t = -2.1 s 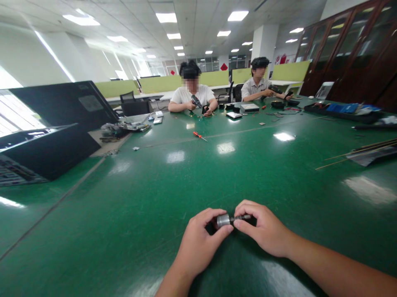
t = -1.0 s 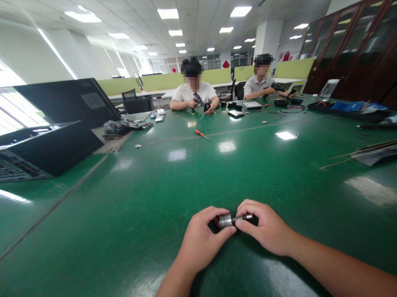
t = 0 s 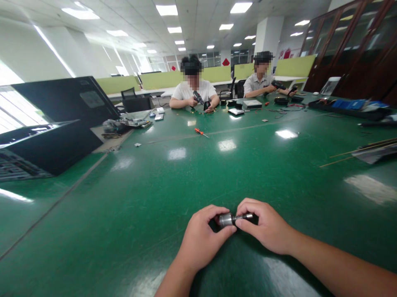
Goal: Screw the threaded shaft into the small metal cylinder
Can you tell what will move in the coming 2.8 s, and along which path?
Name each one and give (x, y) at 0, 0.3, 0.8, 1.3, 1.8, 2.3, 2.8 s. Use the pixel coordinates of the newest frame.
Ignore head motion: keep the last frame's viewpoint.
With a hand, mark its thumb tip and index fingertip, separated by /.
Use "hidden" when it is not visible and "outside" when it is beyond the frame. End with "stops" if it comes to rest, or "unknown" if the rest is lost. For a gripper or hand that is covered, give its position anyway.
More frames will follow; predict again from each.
metal cylinder with threaded shaft: (229, 219) (229, 220) (229, 221) (229, 220) (229, 221) (226, 219) (219, 211)
left hand: (233, 228)/(232, 216) (232, 230)/(232, 217) (233, 229)/(232, 216) (233, 229)/(232, 217) (233, 230)/(232, 217) (233, 227)/(230, 217) (226, 217)/(224, 210)
right hand: (238, 222)/(239, 225) (238, 223)/(240, 225) (238, 224)/(239, 225) (238, 225)/(238, 225) (238, 223)/(238, 225) (240, 208)/(242, 215) (253, 188)/(250, 205)

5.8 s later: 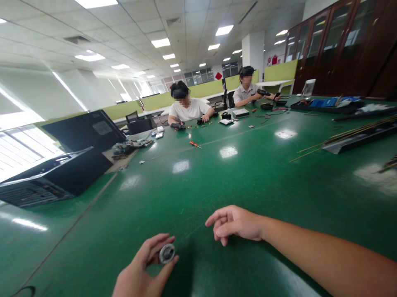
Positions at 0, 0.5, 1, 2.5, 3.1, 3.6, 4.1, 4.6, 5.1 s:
metal cylinder with threaded shaft: (167, 253) (215, 218) (214, 216) (214, 218) (215, 219) (215, 219) (212, 216) stops
left hand: (184, 247)/(178, 233) (219, 223)/(219, 212) (218, 222)/(216, 213) (218, 225)/(216, 215) (219, 225)/(218, 217) (220, 227)/(218, 217) (217, 221)/(216, 212) (213, 222)/(212, 210) (214, 216)/(213, 210)
right hand: (217, 235)/(208, 226) (230, 216)/(218, 197) (222, 218)/(219, 217) (221, 217)/(221, 217) (222, 220)/(220, 220) (222, 217)/(220, 218) (221, 215)/(220, 216) stops

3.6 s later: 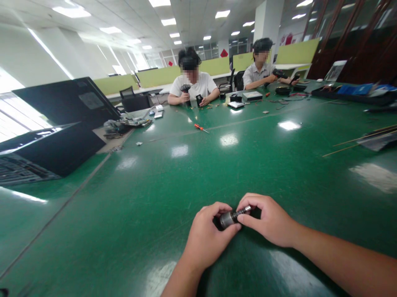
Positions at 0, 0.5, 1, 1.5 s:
left hand: (237, 227)/(234, 216) (234, 221)/(233, 210) (227, 221)/(227, 208) (231, 216)/(229, 208)

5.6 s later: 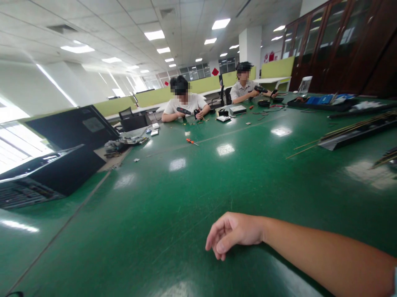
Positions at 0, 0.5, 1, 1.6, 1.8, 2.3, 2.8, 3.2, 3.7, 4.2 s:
metal cylinder with threaded shaft: hidden hidden hidden (210, 217) (209, 216) (210, 217) (209, 215) (206, 214) (200, 213) (199, 212)
right hand: (219, 256)/(208, 252) (219, 254)/(208, 250) (217, 234)/(208, 226) (219, 216)/(214, 205) (218, 219)/(215, 215) (217, 220)/(214, 217) (216, 218)/(217, 218) stops

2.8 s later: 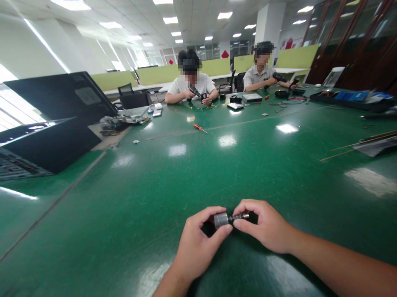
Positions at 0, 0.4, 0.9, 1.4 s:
metal cylinder with threaded shaft: (225, 219) (221, 218) (214, 215) (213, 215)
left hand: (228, 225)/(227, 213) (225, 221)/(224, 212) (217, 211)/(217, 208) (215, 211)/(215, 208)

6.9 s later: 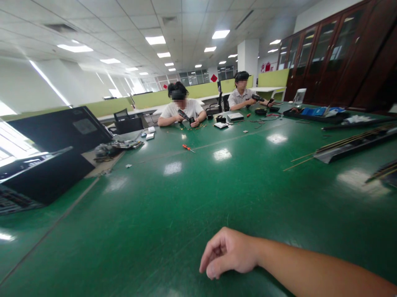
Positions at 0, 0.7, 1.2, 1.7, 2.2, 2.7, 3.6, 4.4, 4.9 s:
metal cylinder with threaded shaft: hidden (200, 230) (203, 231) (205, 233) (204, 233) (204, 233) (207, 237) stops
right hand: (207, 286)/(199, 275) (227, 228)/(215, 206) (218, 239)/(210, 228) (214, 236)/(210, 234) (212, 235)/(212, 235) (212, 234)/(213, 235) (218, 241)/(213, 237) stops

